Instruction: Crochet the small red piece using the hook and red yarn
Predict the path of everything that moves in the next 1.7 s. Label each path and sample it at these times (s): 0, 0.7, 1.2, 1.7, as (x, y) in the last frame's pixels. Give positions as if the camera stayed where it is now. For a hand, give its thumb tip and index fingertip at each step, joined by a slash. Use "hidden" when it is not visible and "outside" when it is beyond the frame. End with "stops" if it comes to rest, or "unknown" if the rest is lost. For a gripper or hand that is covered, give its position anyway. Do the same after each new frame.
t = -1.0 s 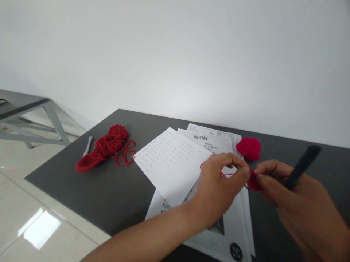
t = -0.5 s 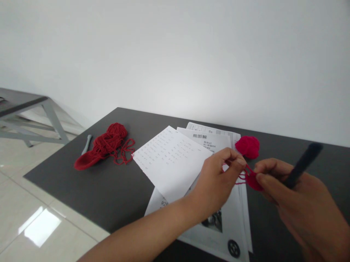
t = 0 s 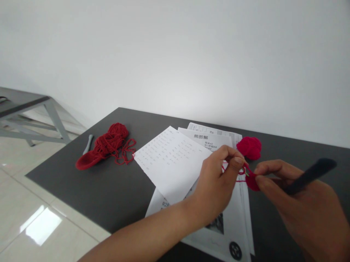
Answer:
dark-handled crochet hook: (300, 176) (299, 177) (319, 169) hidden
small red crochet piece: (253, 181) (254, 182) (297, 182) hidden
left hand: (240, 156)/(244, 166) (228, 145)/(230, 149) (245, 172)/(252, 155) (247, 168)/(257, 171)

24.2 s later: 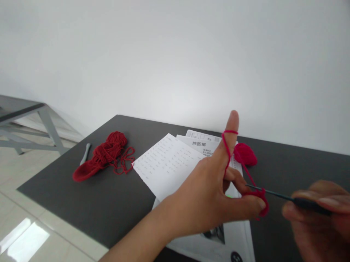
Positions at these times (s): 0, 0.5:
small red crochet piece: (260, 200) (256, 178)
left hand: (273, 213)/(228, 124) (254, 186)/(262, 188)

